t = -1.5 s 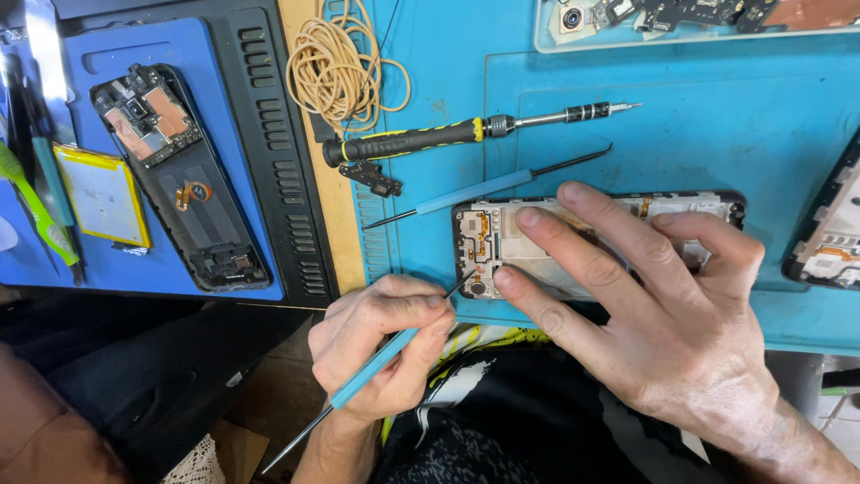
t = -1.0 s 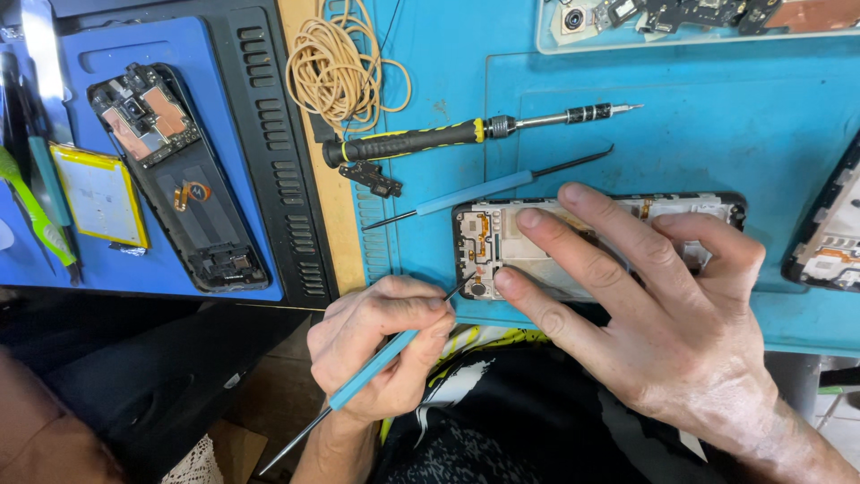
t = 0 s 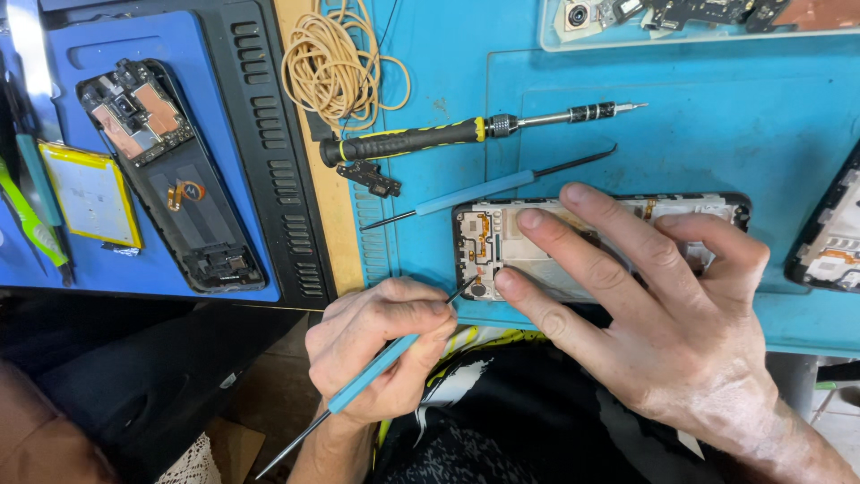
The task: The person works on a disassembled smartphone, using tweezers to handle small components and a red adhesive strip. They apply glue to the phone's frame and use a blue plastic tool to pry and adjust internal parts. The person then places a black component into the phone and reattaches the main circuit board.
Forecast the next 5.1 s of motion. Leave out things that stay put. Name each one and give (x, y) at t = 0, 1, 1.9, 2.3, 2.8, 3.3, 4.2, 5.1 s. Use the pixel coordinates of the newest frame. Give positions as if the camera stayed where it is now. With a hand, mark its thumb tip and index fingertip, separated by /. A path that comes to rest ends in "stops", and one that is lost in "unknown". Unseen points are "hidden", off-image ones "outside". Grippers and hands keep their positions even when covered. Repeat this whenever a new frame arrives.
blue straight-tipped pry tool: (372, 371) (375, 369) (367, 375) (356, 445) (317, 222) (292, 168) (316, 175) (316, 175)
small black charging board: (368, 179) (368, 179) (368, 179) (368, 179) (368, 179) (368, 179) (386, 179) (471, 307)
left hand: (449, 321)/(443, 317) (451, 318)/(445, 312) (454, 327)/(444, 320) (464, 441)/(468, 418) (368, 250)/(317, 292) (402, 193)/(356, 196) (398, 188)/(391, 207) (456, 310)/(469, 303)
right hand: (527, 264)/(497, 276) (530, 264)/(499, 276) (507, 281)/(481, 277) (497, 390)/(520, 371) (511, 352)/(526, 356) (570, 289)/(607, 268) (565, 298)/(595, 274) (673, 318)/(640, 275)

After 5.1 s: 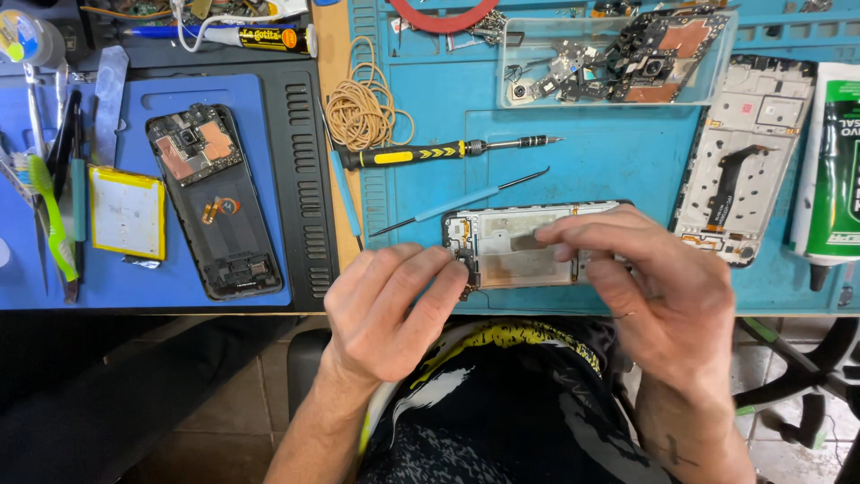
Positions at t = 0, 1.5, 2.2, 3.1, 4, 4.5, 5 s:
small black charging board: (464, 262) (453, 259) (446, 259) (435, 254) (442, 253) (450, 241) (457, 241)
left hand: (452, 268)/(460, 268) (402, 267)/(411, 265) (395, 270)/(413, 258) (418, 278)/(427, 267) (430, 273)/(438, 256) (442, 271)/(454, 260) (447, 262)/(447, 272)
right hand: (592, 265)/(570, 243) (450, 277)/(458, 232) (442, 280)/(449, 236) (470, 281)/(462, 258) (485, 290)/(486, 260) (483, 304)/(478, 285) (488, 302)/(484, 284)

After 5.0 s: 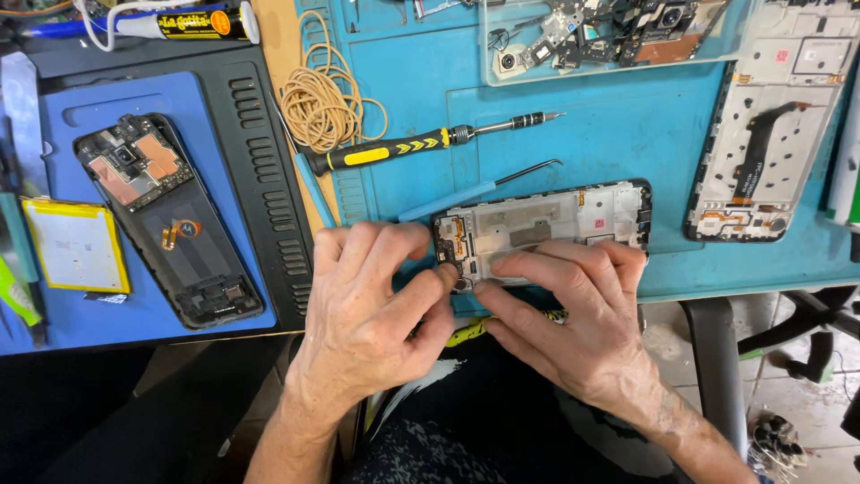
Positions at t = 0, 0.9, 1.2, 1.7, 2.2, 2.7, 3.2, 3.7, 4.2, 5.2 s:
silver phone midframe with black rim: (542, 235) (540, 232) (537, 232) (537, 232) (533, 230) (532, 228) (513, 228) (519, 219) (530, 220) (531, 219)
left hand: (436, 274)/(436, 285) (456, 279)/(451, 281) (452, 274)/(446, 286) (454, 286)/(441, 287) (453, 286)/(434, 302) (461, 280)/(440, 299) (454, 275)/(432, 296) (448, 270)/(425, 298) (447, 269)/(424, 302) (449, 260)/(421, 296)
right hand: (485, 310)/(479, 290) (491, 309)/(492, 292) (508, 306)/(504, 298) (518, 302)/(521, 297) (505, 280)/(485, 297) (491, 291)/(495, 291) (471, 265)/(494, 284) (462, 282)/(496, 283) (500, 273)/(526, 314) (600, 257)/(587, 254)

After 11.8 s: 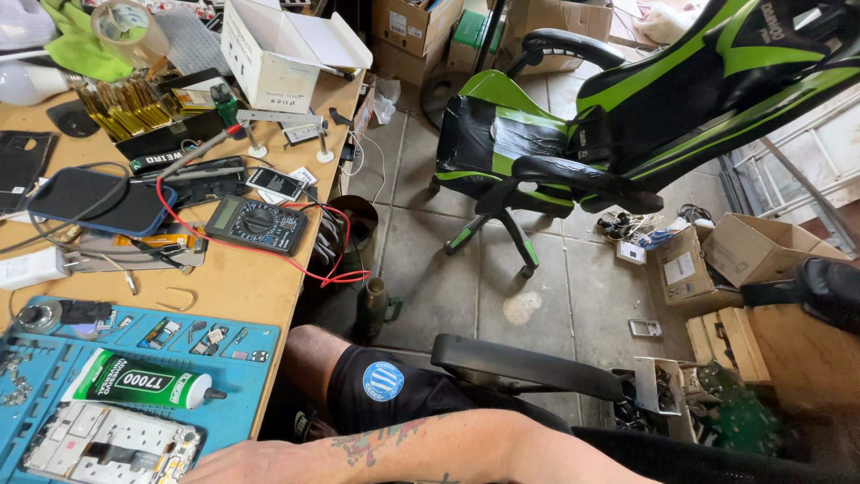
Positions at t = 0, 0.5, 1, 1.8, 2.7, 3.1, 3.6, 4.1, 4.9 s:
right hand: outside outside outside outside outside/(196, 477) outside/(159, 462) outside/(166, 475) outside outside

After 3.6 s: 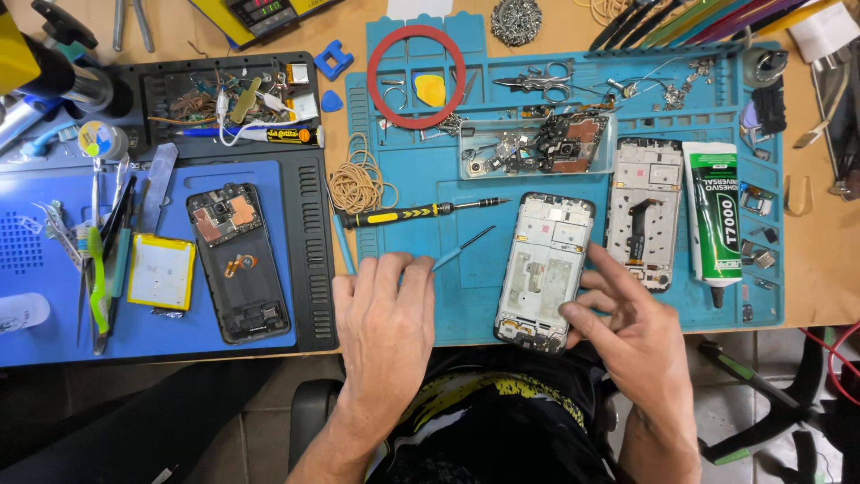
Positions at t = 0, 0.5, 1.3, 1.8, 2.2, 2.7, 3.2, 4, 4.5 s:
silver phone midframe with black rim: (544, 272) (527, 268) (535, 255) stops
small black charging board: (535, 342) (527, 336) (540, 324) stops
clear plastic box of phone parts: (536, 145) (536, 145) (536, 145) (546, 146) outside outside (317, 1) hidden hidden
black loudspeaker module: (254, 319) (254, 319) (254, 319) (254, 319) (254, 319) (254, 319) (254, 319) (252, 334) (439, 323)
left hand: (425, 267)/(429, 259) (414, 267)/(413, 262) (467, 287)/(460, 288) (470, 288)/(470, 293) (457, 298)/(455, 301) (397, 330)/(404, 339) (181, 314)/(181, 312) (241, 308)/(247, 298) (433, 327)/(417, 323)
right hand: (569, 311)/(593, 245) (558, 289)/(565, 242) (581, 280)/(577, 255) (587, 167)/(555, 101) outside outside unknown

